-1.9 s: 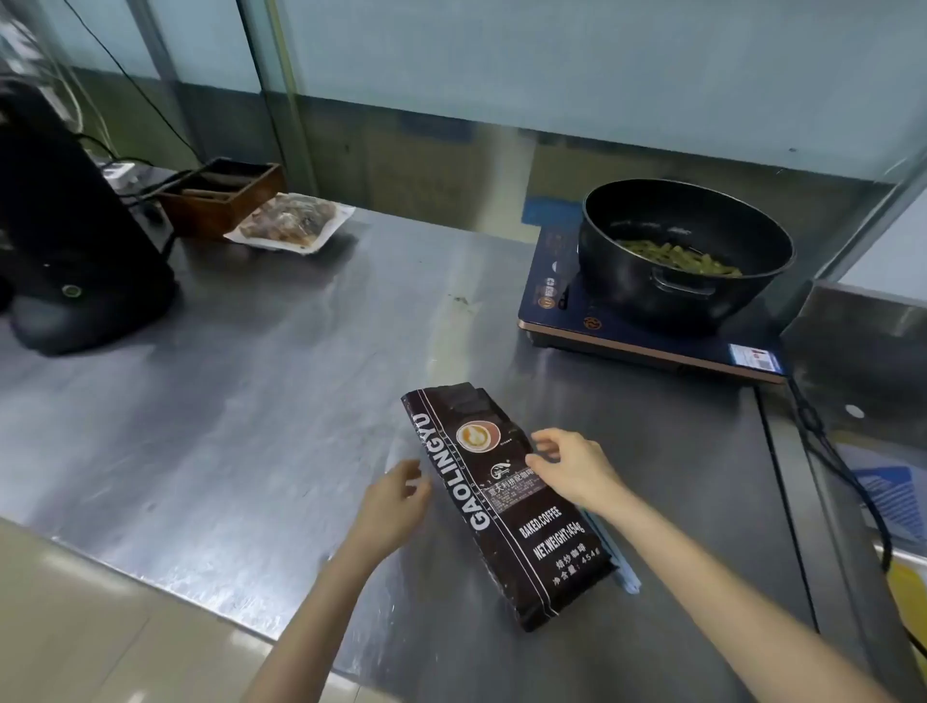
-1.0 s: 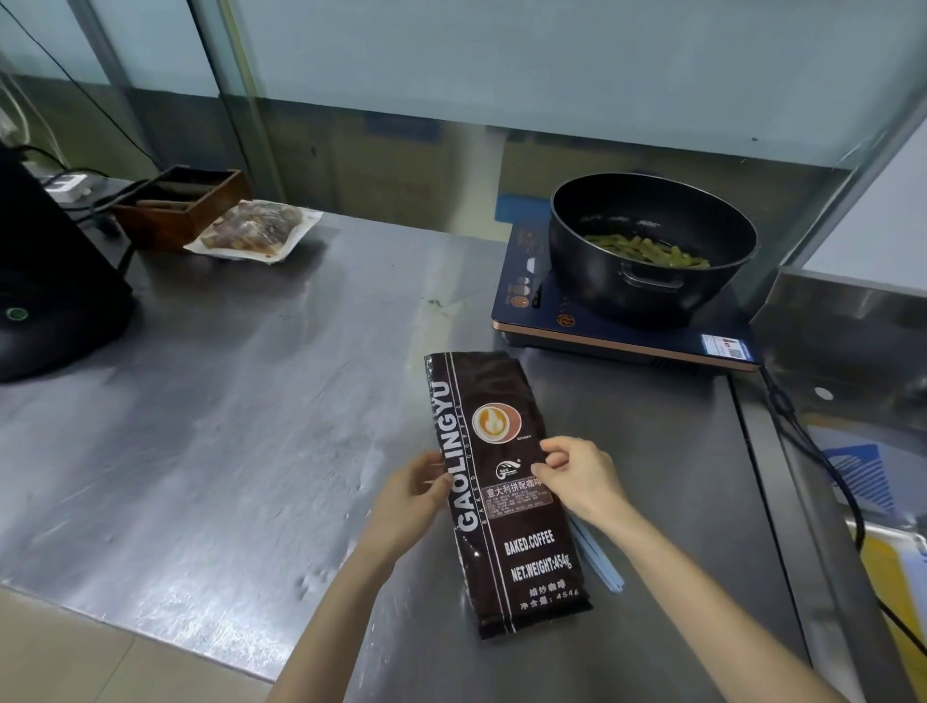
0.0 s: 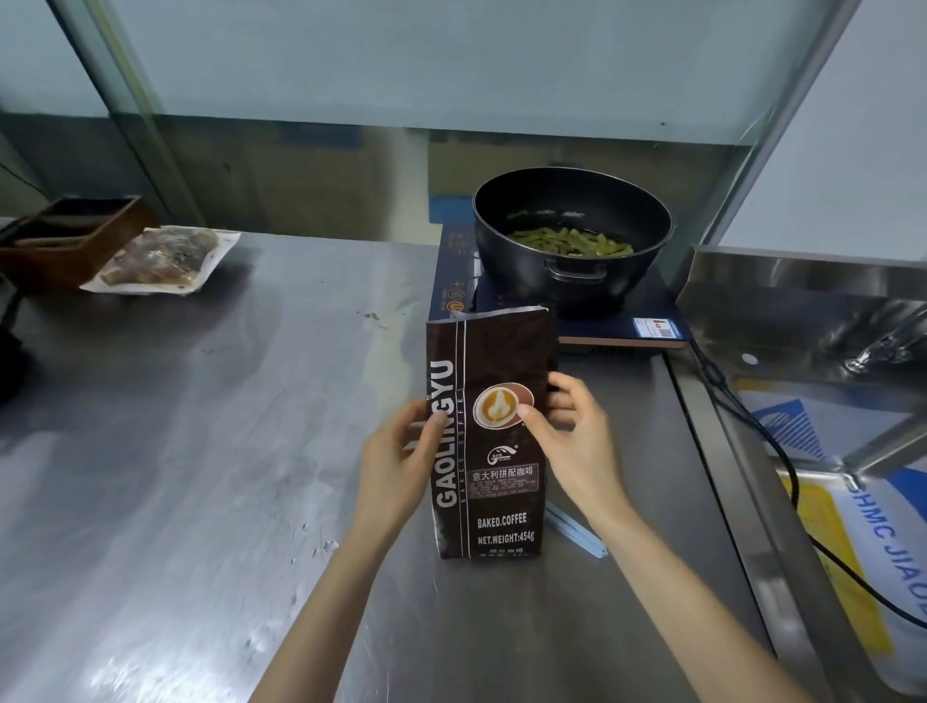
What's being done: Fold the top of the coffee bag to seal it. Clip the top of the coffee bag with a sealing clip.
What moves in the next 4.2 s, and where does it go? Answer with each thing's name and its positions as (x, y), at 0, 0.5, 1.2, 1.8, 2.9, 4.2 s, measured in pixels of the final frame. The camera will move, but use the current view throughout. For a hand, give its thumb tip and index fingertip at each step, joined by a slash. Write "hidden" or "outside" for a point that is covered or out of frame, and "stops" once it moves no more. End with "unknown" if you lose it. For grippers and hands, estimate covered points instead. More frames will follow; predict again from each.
dark brown coffee bag: (491, 439) (495, 441) (503, 448) (499, 475) (501, 480) (492, 477)
left hand: (442, 406)/(457, 403) (440, 391)/(451, 377) (444, 395)/(453, 372) (434, 401)/(458, 404) (466, 436)/(469, 416) (458, 435)/(458, 415)
right hand: (521, 403)/(539, 375) (538, 393)/(546, 381) (557, 402)/(571, 395) (573, 408)/(553, 402) (551, 435)/(556, 427) (570, 527)/(570, 513)

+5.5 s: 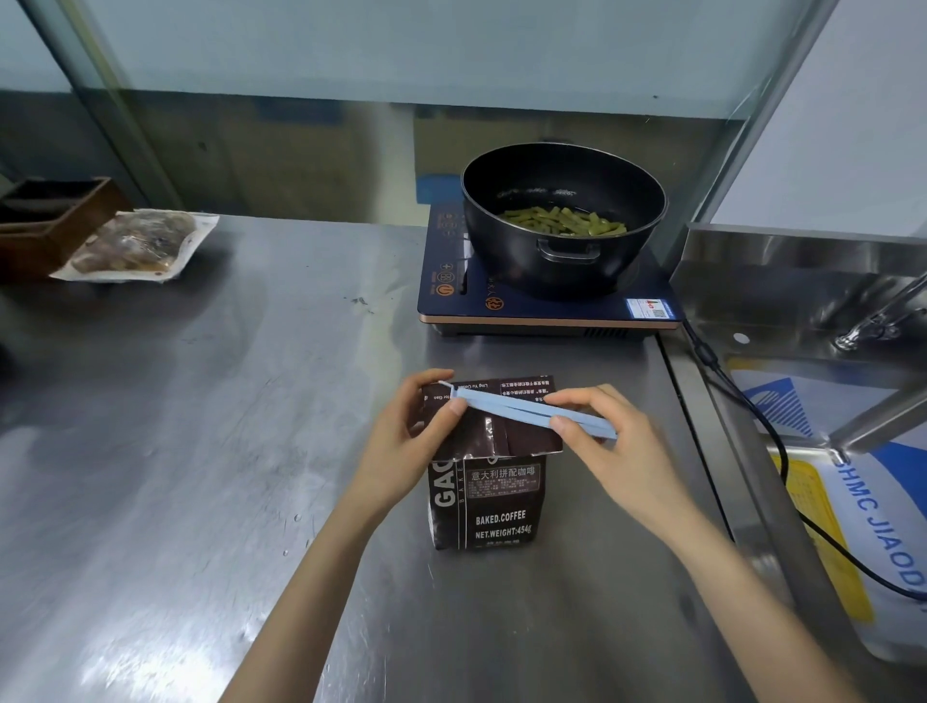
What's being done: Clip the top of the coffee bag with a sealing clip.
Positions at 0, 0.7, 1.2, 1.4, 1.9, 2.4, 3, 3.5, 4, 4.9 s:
light blue sealing clip: (530, 412) (515, 405) (516, 404) (516, 410) (565, 384) (520, 400) (487, 403) (479, 402) (473, 405) (471, 407)
left hand: (458, 397)/(461, 374) (445, 378)/(480, 389) (432, 376)/(472, 383) (429, 371)/(471, 378) (451, 401)/(450, 353) (453, 430)/(414, 359) (434, 415)/(426, 379) (420, 407)/(424, 383) (419, 411)/(422, 387) (418, 412)/(421, 410)
right hand: (550, 416)/(544, 402) (543, 422)/(528, 392) (542, 418)/(523, 388) (547, 435)/(534, 408) (616, 413)/(621, 403) (564, 411)/(562, 388) (532, 406)/(527, 381) (526, 405)/(522, 384) (482, 384)/(474, 340) (422, 401)/(424, 379)

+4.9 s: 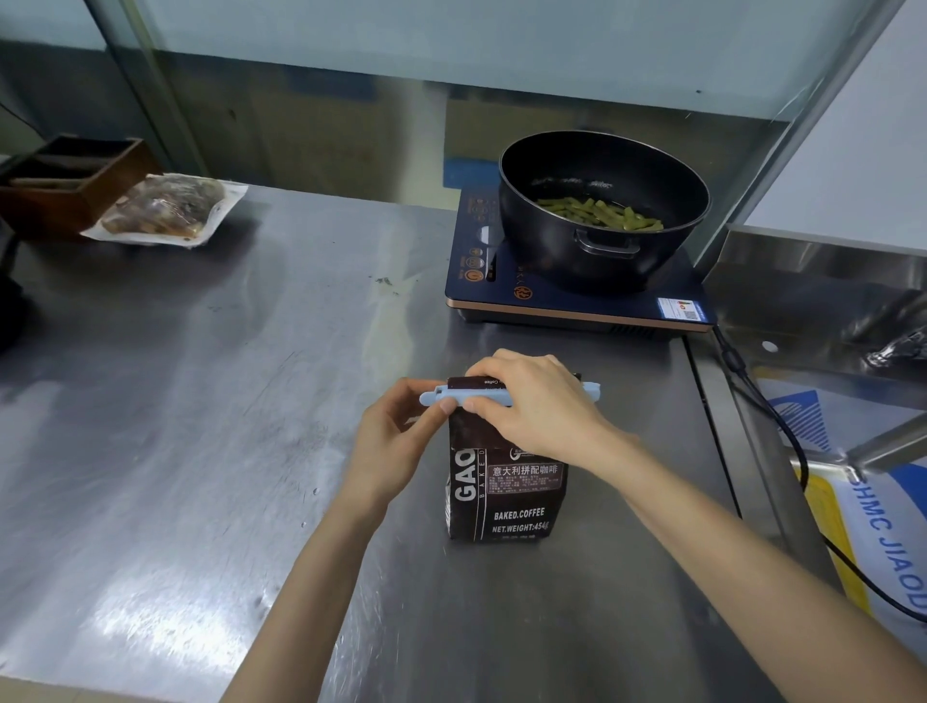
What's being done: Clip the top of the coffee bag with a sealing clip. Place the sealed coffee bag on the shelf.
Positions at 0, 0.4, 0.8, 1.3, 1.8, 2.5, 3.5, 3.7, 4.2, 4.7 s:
dark brown coffee bag: (505, 462) (508, 463) (510, 460) (511, 453) (512, 456) (522, 488) (728, 577) (876, 665) outside hidden
light blue sealing clip: (507, 394) (510, 395) (513, 393) (512, 386) (512, 389) (513, 409) (772, 477) outside outside hidden
left hand: (451, 396)/(455, 394) (456, 394)/(456, 395) (464, 411)/(472, 389) (467, 442)/(469, 401) (469, 466)/(470, 435) (480, 508)/(488, 513) (660, 562)/(680, 574) (788, 634)/(819, 650) outside outside
right hand: (458, 385)/(458, 363) (464, 385)/(463, 363) (481, 388)/(478, 355) (576, 421)/(585, 392) (552, 469)/(560, 467) (577, 498)/(577, 502) (792, 628)/(808, 642) outside outside unknown

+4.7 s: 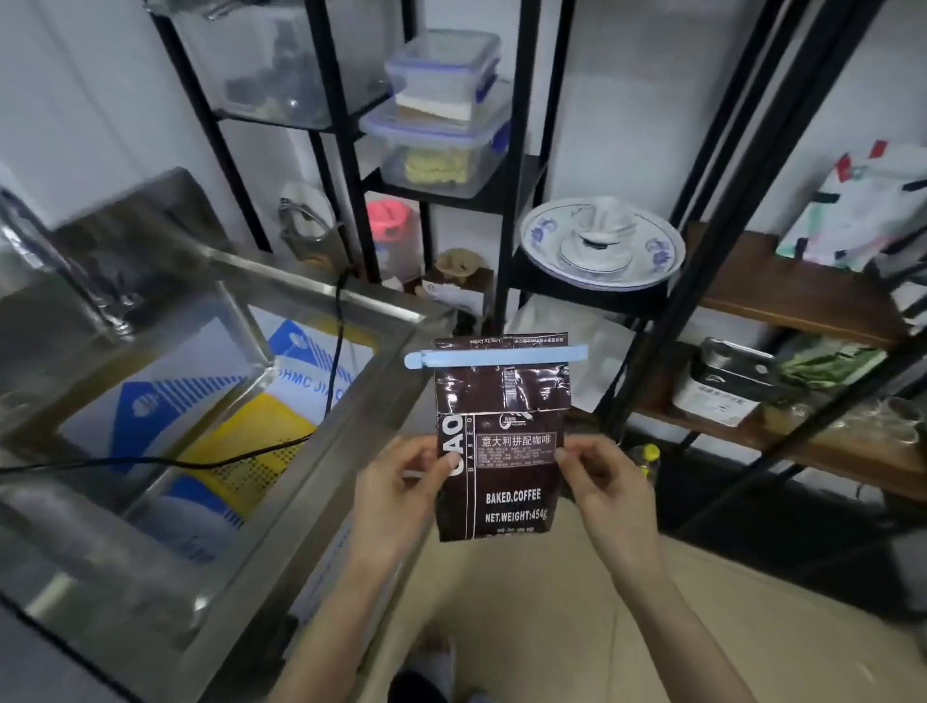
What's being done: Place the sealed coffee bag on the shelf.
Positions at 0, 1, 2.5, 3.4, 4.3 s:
dark brown coffee bag: (500, 438) (738, 361) (877, 226) (865, 218) (874, 211)
light blue sealing clip: (497, 357) (782, 296) (902, 174) (892, 167) (902, 157)
left hand: (454, 453)/(458, 450) (697, 349)/(699, 345) (839, 219)/(832, 211) (831, 215)/(830, 203) (843, 218)/(836, 194)
right hand: (556, 448)/(554, 451) (796, 396)/(793, 392) outside (900, 235)/(904, 232) (901, 229)/(923, 210)

